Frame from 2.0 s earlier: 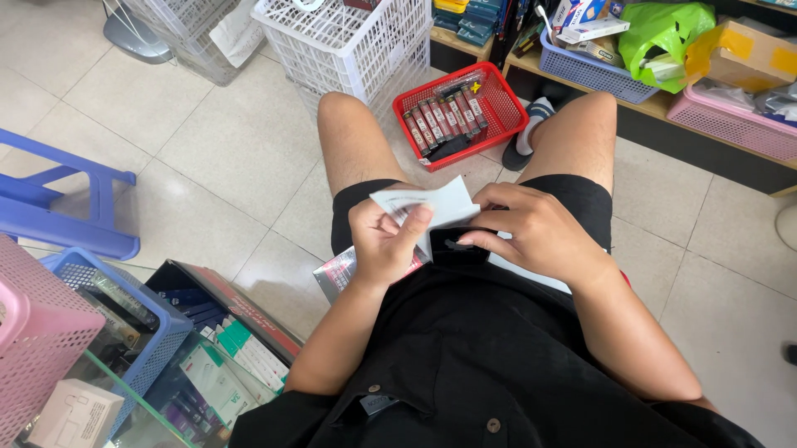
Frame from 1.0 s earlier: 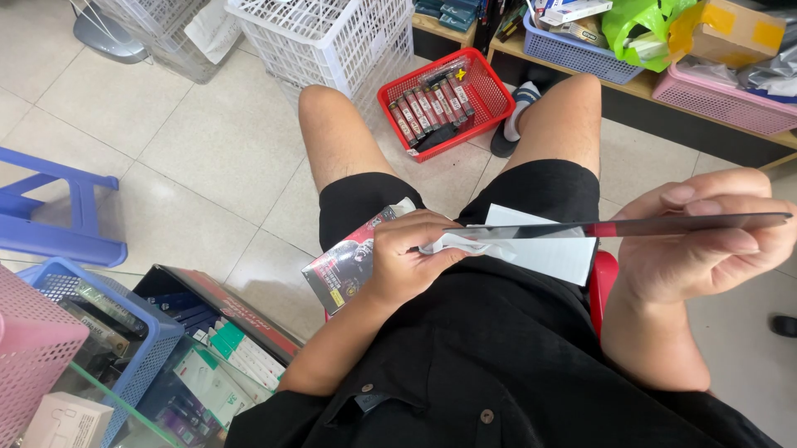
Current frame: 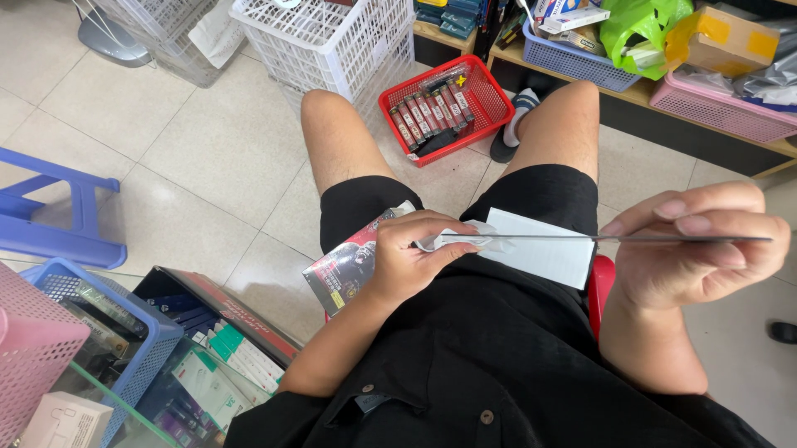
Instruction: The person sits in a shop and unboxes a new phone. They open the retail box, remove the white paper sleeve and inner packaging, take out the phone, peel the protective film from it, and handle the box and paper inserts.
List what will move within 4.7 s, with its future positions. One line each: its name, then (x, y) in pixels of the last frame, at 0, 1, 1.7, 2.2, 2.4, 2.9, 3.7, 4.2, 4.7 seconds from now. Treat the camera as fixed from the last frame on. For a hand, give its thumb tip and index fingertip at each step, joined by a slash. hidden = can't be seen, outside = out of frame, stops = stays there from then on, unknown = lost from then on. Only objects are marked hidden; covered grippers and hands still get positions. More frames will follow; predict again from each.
white paper sleeve: (466, 241) (467, 241) (462, 242) (449, 243) (432, 234) (427, 235) (433, 224) (441, 209) (449, 206)
black glass screen protector: (604, 238) (604, 223) (581, 234) (526, 212) (485, 194) (413, 205) hidden hidden hidden
left hand: (474, 246)/(468, 229) (474, 249)/(467, 231) (474, 248)/(466, 234) (466, 242)/(456, 227) (457, 238)/(448, 213) (433, 219)/(424, 199) (419, 216)/(421, 207) (439, 214)/(427, 182) (440, 212)/(441, 200)
right hand: (724, 254)/(691, 212) (710, 233)/(693, 195) (667, 237)/(653, 203) (532, 212)/(581, 167) (477, 202)/(507, 148) (443, 223)/(429, 181) (443, 247)/(443, 192) (468, 205)/(469, 183) (477, 214)/(481, 172)

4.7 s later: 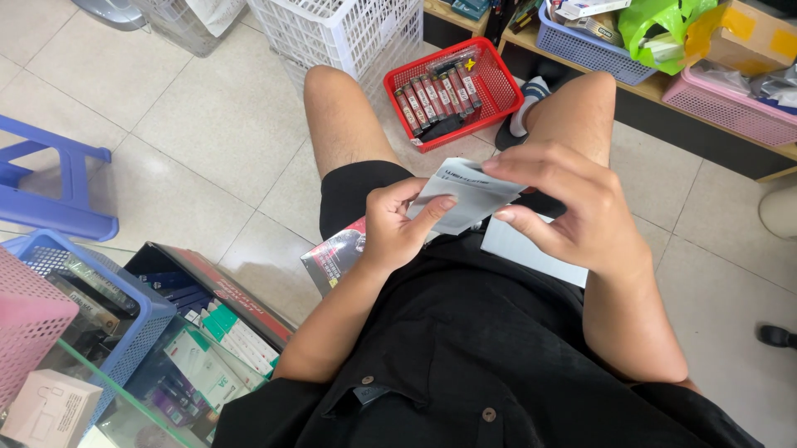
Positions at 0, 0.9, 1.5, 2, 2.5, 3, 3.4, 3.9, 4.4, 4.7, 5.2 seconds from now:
red and black retail box: (345, 254) (404, 232) (402, 204) (428, 218) (431, 237) (388, 242) (388, 233) stops
white paper sleeve: (463, 197) (516, 195) (538, 222) (505, 234) hidden hidden hidden hidden hidden hidden hidden
white paper sleeve: (528, 253) (528, 253) (528, 253) (528, 253) (537, 241) (545, 208) (478, 204) (403, 235) (427, 264) (455, 272) (471, 252)
left hand: (451, 202)/(453, 190) (416, 254)/(412, 195) (439, 221)/(429, 150) (466, 256)/(479, 181) (449, 267)/(472, 180) (442, 247)/(442, 191) (496, 288)/(473, 174) (436, 276)/(454, 180) (441, 284)/(495, 249) (455, 297)/(501, 266) (455, 299)/(498, 243)
right hand: (494, 206)/(502, 163) (538, 205)/(547, 184) (573, 239)/(599, 229) (516, 272)/(555, 209) (514, 245)/(513, 188) (533, 206)/(538, 190) (524, 178)/(509, 162) (505, 206)/(505, 184) (485, 267)/(484, 239) (492, 275)/(488, 254) (558, 215)/(573, 209)

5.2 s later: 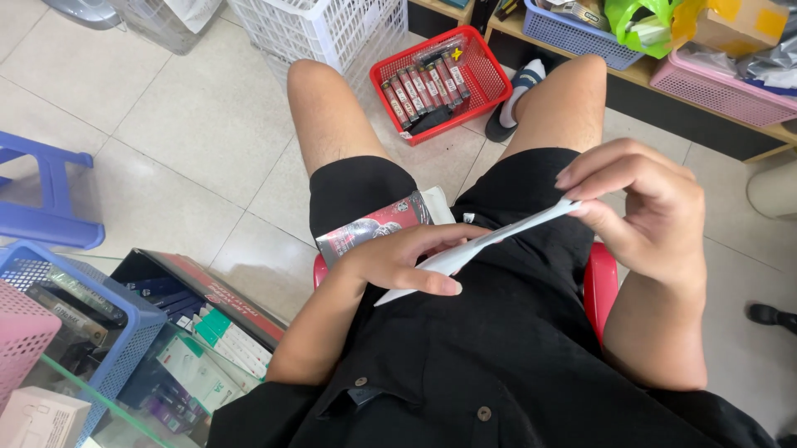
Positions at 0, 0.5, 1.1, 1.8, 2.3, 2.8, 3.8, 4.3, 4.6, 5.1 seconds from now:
white paper sleeve: (467, 251) (464, 272) (469, 277) (469, 270) (467, 266) (464, 265) (462, 263) (458, 265) (454, 263) (421, 202)
black glass screen protector: hidden hidden hidden hidden hidden hidden (513, 249) (505, 252) (504, 246) (656, 166)
left hand: (452, 297)/(495, 238) (469, 317)/(495, 239) (467, 320)/(503, 245) (465, 313)/(500, 243) (465, 309)/(499, 238) (466, 306)/(502, 237) (469, 305)/(502, 237) (468, 302)/(502, 243) (466, 298)/(500, 242) (427, 207)/(466, 185)
right hand: (555, 209)/(571, 201) (508, 305)/(505, 268) (521, 293)/(512, 273) (517, 279)/(517, 258) (515, 279)/(517, 261) (516, 279)/(515, 255) (516, 271)/(519, 252) (511, 262)/(517, 246) (536, 246)/(545, 232) (795, 141)/(757, 145)

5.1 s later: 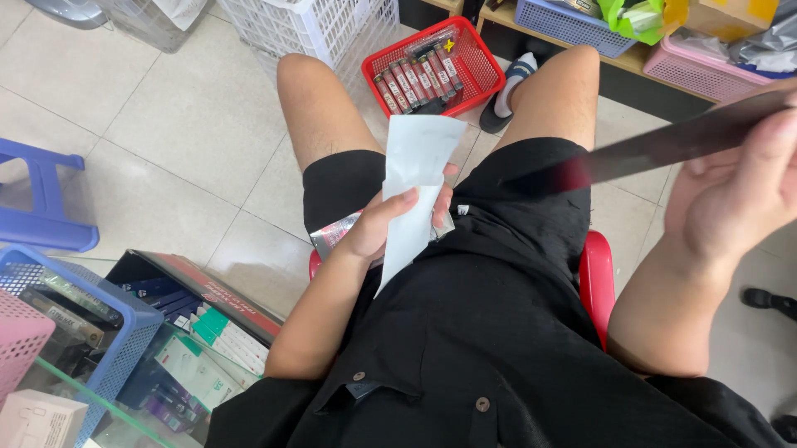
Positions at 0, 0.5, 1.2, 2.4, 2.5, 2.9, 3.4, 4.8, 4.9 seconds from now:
white paper sleeve: (412, 193) (443, 191) (404, 259) (379, 191) (385, 191) (400, 218) (419, 233) (446, 226) (449, 224)
black glass screen protector: (648, 149) (468, 202) (458, 225) (415, 205) (417, 210) (442, 244) (458, 245) (589, 168) (605, 179)
left hand: (417, 198)/(457, 174) (433, 201)/(482, 213) (412, 235)/(489, 229) (367, 199)/(439, 176) (370, 205)/(446, 195) (391, 234)/(482, 208) (453, 265)/(495, 223) (445, 227)/(445, 215) (444, 228)/(447, 214)
right hand: (786, 118)/(748, 124) (517, 138)/(518, 133) (509, 164)/(517, 156) (443, 313)/(401, 234) (450, 291)/(410, 212) (497, 173)/(521, 165) (490, 216)/(493, 200) (654, 145)/(746, 93) (664, 163)/(765, 110)

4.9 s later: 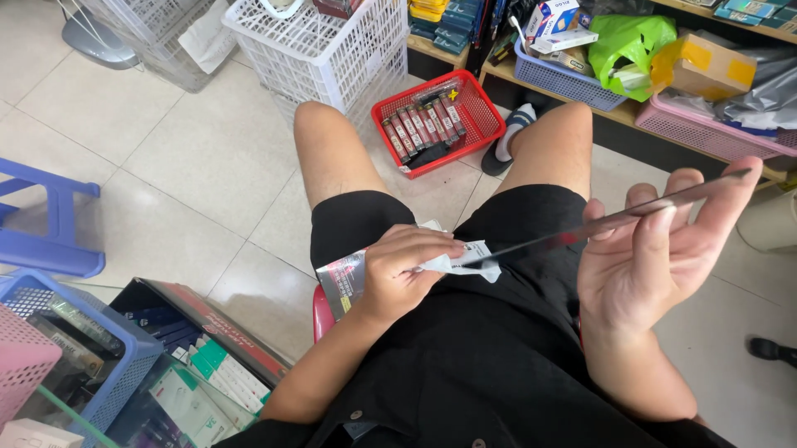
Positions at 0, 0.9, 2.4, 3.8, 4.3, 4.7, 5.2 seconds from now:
white paper sleeve: (458, 258) (443, 248) (442, 234) (451, 249) (462, 253) (476, 230) (492, 247)
black glass screen protector: (604, 224) (572, 232) (522, 234) hidden hidden hidden hidden
left hand: (454, 260)/(457, 248) (458, 256)/(448, 246) (466, 262)/(463, 246) (453, 251)/(455, 244) (458, 250)/(457, 238) (458, 244)/(456, 237) (476, 262)/(475, 243)
right hand: (656, 212)/(743, 171) (633, 233)/(705, 212) (561, 230)/(610, 216) (480, 253)/(489, 238) (492, 242)/(497, 222) (526, 226)/(526, 209) (504, 249)/(501, 225)

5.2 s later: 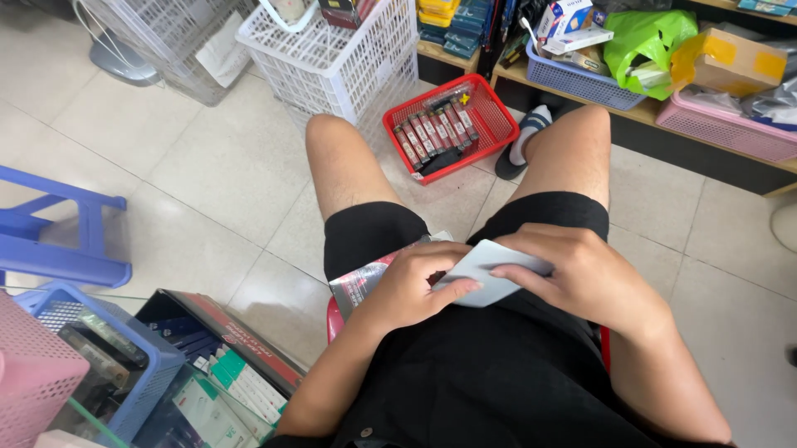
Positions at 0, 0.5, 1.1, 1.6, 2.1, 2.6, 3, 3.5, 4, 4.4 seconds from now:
red and black retail box: (371, 277) (433, 256) (433, 251) (439, 249) (446, 254) (450, 260) (442, 260) (431, 199) (477, 81) (467, 14)
white paper sleeve: (489, 271) (541, 225) (520, 253) (462, 243) hidden hidden hidden hidden hidden hidden
left hand: (474, 286)/(474, 266) (459, 286)/(448, 211) (465, 275)/(445, 208) (472, 291)/(427, 204) (468, 292)/(439, 221) (470, 294)/(447, 239) (466, 291)/(445, 224) (425, 174)/(404, 132) (433, 46)/(421, 14) (469, 1)/outside
right hand: (500, 275)/(496, 250) (578, 223)/(607, 217) (542, 257)/(565, 237) (477, 278)/(467, 237) (483, 260)/(487, 237) (467, 296)/(459, 249) (458, 296)/(449, 242) (462, 266)/(465, 186) (515, 96)/(492, 95) (502, 46)/(490, 57)

